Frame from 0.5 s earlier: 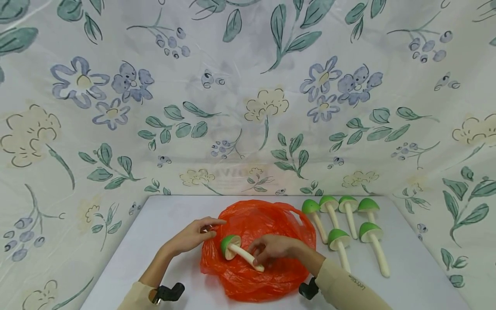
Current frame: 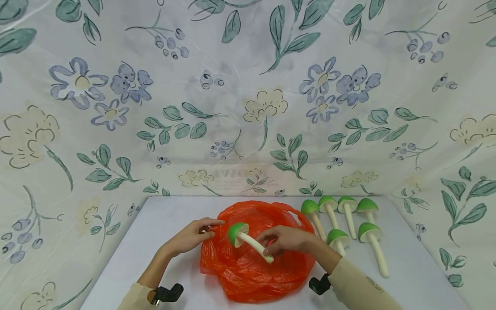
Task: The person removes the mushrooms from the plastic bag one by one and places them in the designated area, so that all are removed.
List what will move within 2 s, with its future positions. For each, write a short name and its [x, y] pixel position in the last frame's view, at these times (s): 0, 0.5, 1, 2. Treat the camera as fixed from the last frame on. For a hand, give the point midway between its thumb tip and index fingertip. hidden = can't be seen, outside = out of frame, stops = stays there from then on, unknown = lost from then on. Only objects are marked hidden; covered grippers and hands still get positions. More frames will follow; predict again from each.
green-capped toy mushroom: [247, 239] [284, 220] [329, 224] [370, 244]
right hand: [247, 246] [283, 230] [324, 234] [363, 255]

